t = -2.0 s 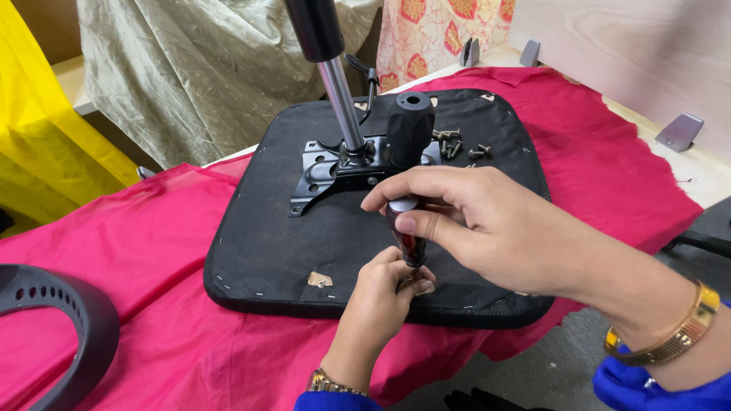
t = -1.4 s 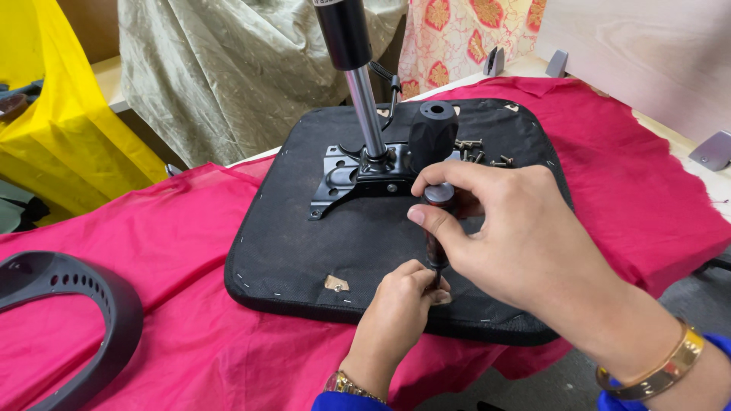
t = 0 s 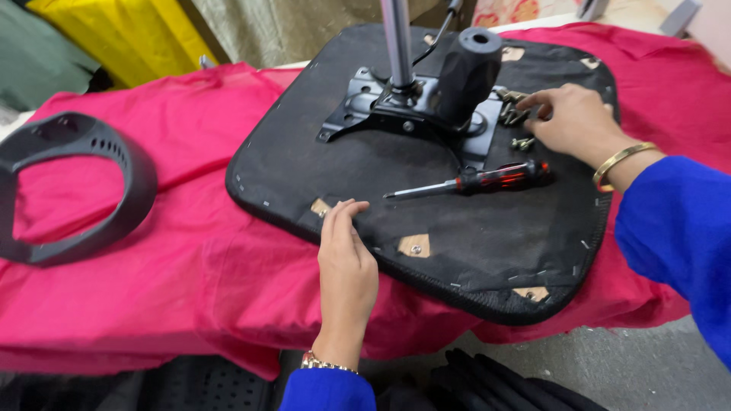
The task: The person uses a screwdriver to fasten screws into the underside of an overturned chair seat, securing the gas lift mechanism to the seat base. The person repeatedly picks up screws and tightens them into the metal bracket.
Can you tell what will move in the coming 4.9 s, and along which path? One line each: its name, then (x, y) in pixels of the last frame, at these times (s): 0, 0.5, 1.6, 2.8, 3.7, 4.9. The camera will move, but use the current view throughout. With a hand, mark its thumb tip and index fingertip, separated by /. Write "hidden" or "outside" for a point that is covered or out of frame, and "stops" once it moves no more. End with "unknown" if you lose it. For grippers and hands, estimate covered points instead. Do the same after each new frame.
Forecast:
small metal screw: hidden (523, 98) (550, 274) hidden (527, 307) (552, 281)
left hand: (351, 227)/(362, 205) (412, 256)/(395, 230) (528, 290)/(471, 229) (509, 295)/(519, 267) (503, 306)/(511, 290) (568, 289)/(548, 292)
right hand: (530, 128)/(524, 110) (529, 102)/(533, 97) (543, 291)/(540, 276) (538, 302)/(544, 297) (522, 308)/(526, 297) (555, 226)/(562, 207)

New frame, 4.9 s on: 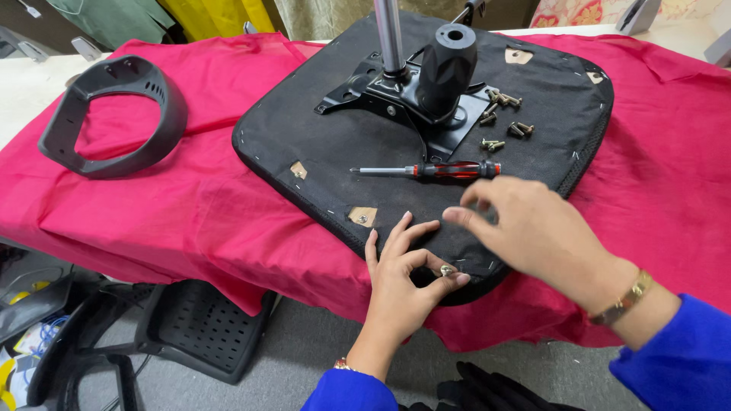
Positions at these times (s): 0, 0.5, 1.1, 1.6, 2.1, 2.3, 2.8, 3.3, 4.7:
red and black screwdriver: (428, 170) (428, 176) (515, 176) (478, 204) (478, 204) (491, 204) (461, 206) (477, 212) (446, 206)
left hand: (462, 282)/(445, 282) (461, 293)/(459, 273) (458, 289)/(451, 276) (455, 289)/(445, 281) (455, 290)/(444, 281) (453, 288)/(443, 282) (457, 297)/(445, 283) (451, 291)/(442, 281) (432, 293)/(433, 278)
right hand: (448, 218)/(468, 206) (461, 194)/(475, 171) (575, 91)/(548, 107) (463, 154)/(476, 149) (464, 138)/(488, 143) (491, 132)/(512, 142) (417, 184)/(450, 128) (448, 181)/(499, 132) (438, 194)/(442, 126)

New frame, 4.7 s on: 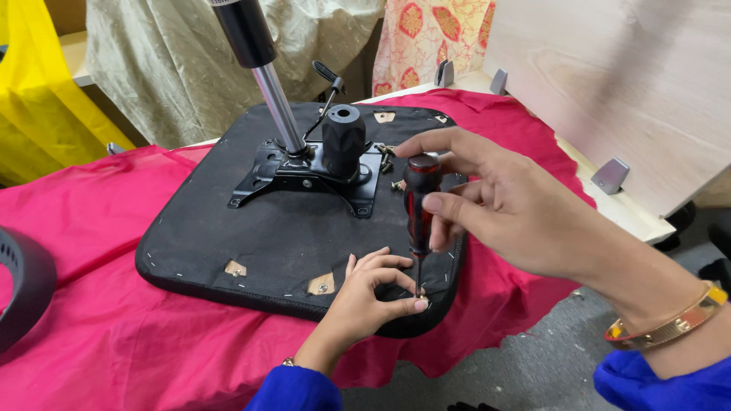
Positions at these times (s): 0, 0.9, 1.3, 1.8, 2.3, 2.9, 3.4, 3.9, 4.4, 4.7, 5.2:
red and black screwdriver: (420, 223) (404, 250) (415, 244) (434, 231) (459, 225) (453, 225) (460, 218) (434, 229) (421, 239) (417, 228) (422, 229)
left hand: (421, 309)/(414, 298) (416, 311)/(415, 295) (416, 308)/(409, 298) (433, 309)/(416, 301) (445, 309)/(438, 300) (406, 218)/(409, 182) (480, 250)/(455, 158) (448, 239)/(435, 170) (437, 229)/(423, 166) (434, 222)/(410, 151) (445, 226)/(410, 151)
right hand: (431, 206)/(410, 158) (400, 231)/(427, 178) (422, 230)/(418, 181) (441, 207)/(419, 167) (457, 187)/(416, 165) (446, 177)/(414, 177) (456, 174)/(445, 158) (419, 205)/(417, 175) (398, 206)/(407, 187) (411, 187)/(397, 176) (415, 183)/(404, 182)

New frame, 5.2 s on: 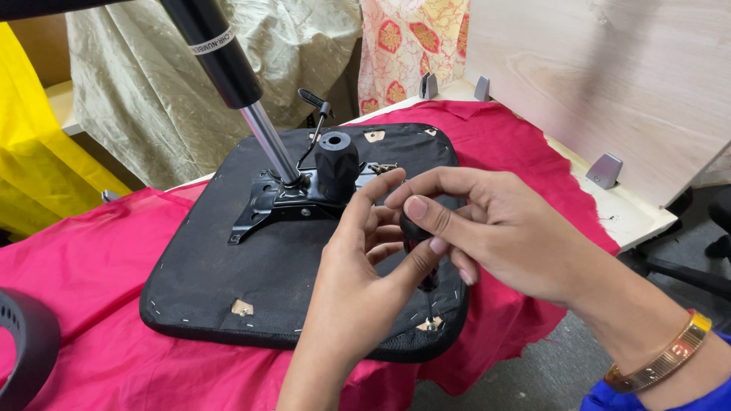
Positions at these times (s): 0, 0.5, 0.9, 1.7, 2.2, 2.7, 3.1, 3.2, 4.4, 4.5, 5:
red and black screwdriver: (423, 253) (418, 254) (418, 258) (418, 260) (421, 256) (426, 244) (430, 241) (430, 239) (436, 250) stops
left hand: (445, 250)/(403, 178) (438, 249)/(385, 173) (427, 247)/(391, 180) (437, 257)/(392, 182) (445, 257)/(400, 183) (441, 231)/(408, 167) (427, 224)/(417, 173) (426, 226)/(414, 174) (452, 264)/(423, 189) (450, 267)/(421, 192) (459, 270)/(428, 196)
right hand: (411, 210)/(401, 207) (406, 205)/(395, 204) (409, 209)/(396, 201) (395, 233)/(398, 212) (408, 220)/(401, 206) (421, 180)/(409, 183) (417, 169)/(408, 174) (426, 164)/(404, 176) (431, 181)/(423, 186) (434, 178)/(417, 203) (446, 191)/(425, 206)

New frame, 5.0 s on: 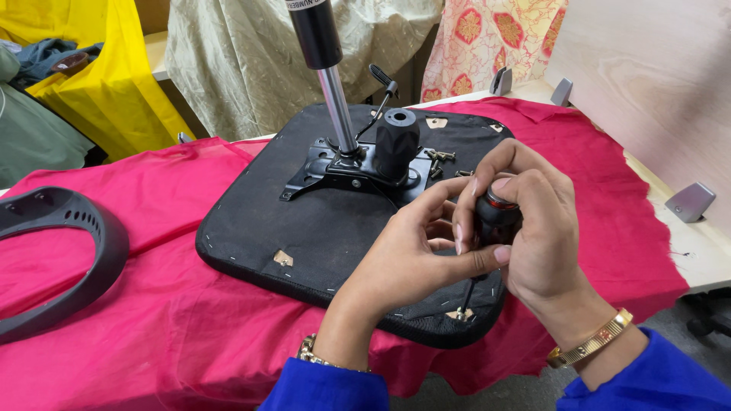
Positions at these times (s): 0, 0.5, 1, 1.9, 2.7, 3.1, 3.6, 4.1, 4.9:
red and black screwdriver: (487, 242) (480, 237) (473, 235) (461, 234) (460, 232) (460, 230) (469, 226) (462, 232) (451, 235)
left hand: (504, 262)/(485, 185) (495, 256)/(479, 185) (487, 268)/(470, 187) (478, 246)/(462, 187) (478, 241)/(451, 155) (477, 239)/(452, 158) (483, 231)/(465, 160) (470, 229)/(468, 169) (458, 226)/(468, 174)
right hand: (508, 180)/(482, 192) (506, 183)/(470, 189) (485, 182)/(450, 197) (452, 173)/(432, 168) (460, 164)/(442, 170) (458, 165)/(445, 166) (479, 153)/(457, 166) (465, 174)/(443, 178) (460, 177)/(456, 178)

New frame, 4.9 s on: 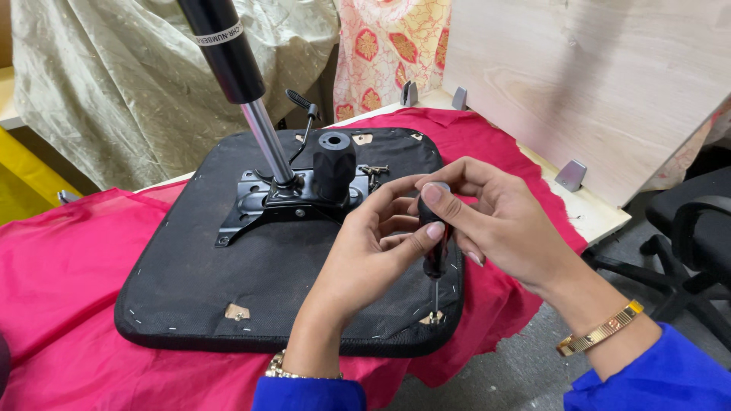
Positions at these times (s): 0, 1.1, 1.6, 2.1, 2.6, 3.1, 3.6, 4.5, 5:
red and black screwdriver: (434, 245) (448, 239) (463, 238) (449, 237) (470, 240) (482, 245) (496, 247) (482, 233) (487, 243)
left hand: (442, 236)/(432, 185) (352, 169)/(404, 172) (377, 158)/(435, 164) (358, 165)/(432, 171) (393, 159)/(467, 176) (401, 176)/(465, 190) (415, 186)/(479, 198) (421, 188)/(483, 201) (428, 180)/(468, 185)
right hand: (433, 190)/(424, 191) (437, 172)/(408, 184) (438, 190)/(425, 185) (436, 192)/(427, 183) (469, 200)/(455, 196) (487, 209)/(450, 192) (500, 206)/(466, 203) (467, 204)/(473, 185) (476, 199)/(476, 185)

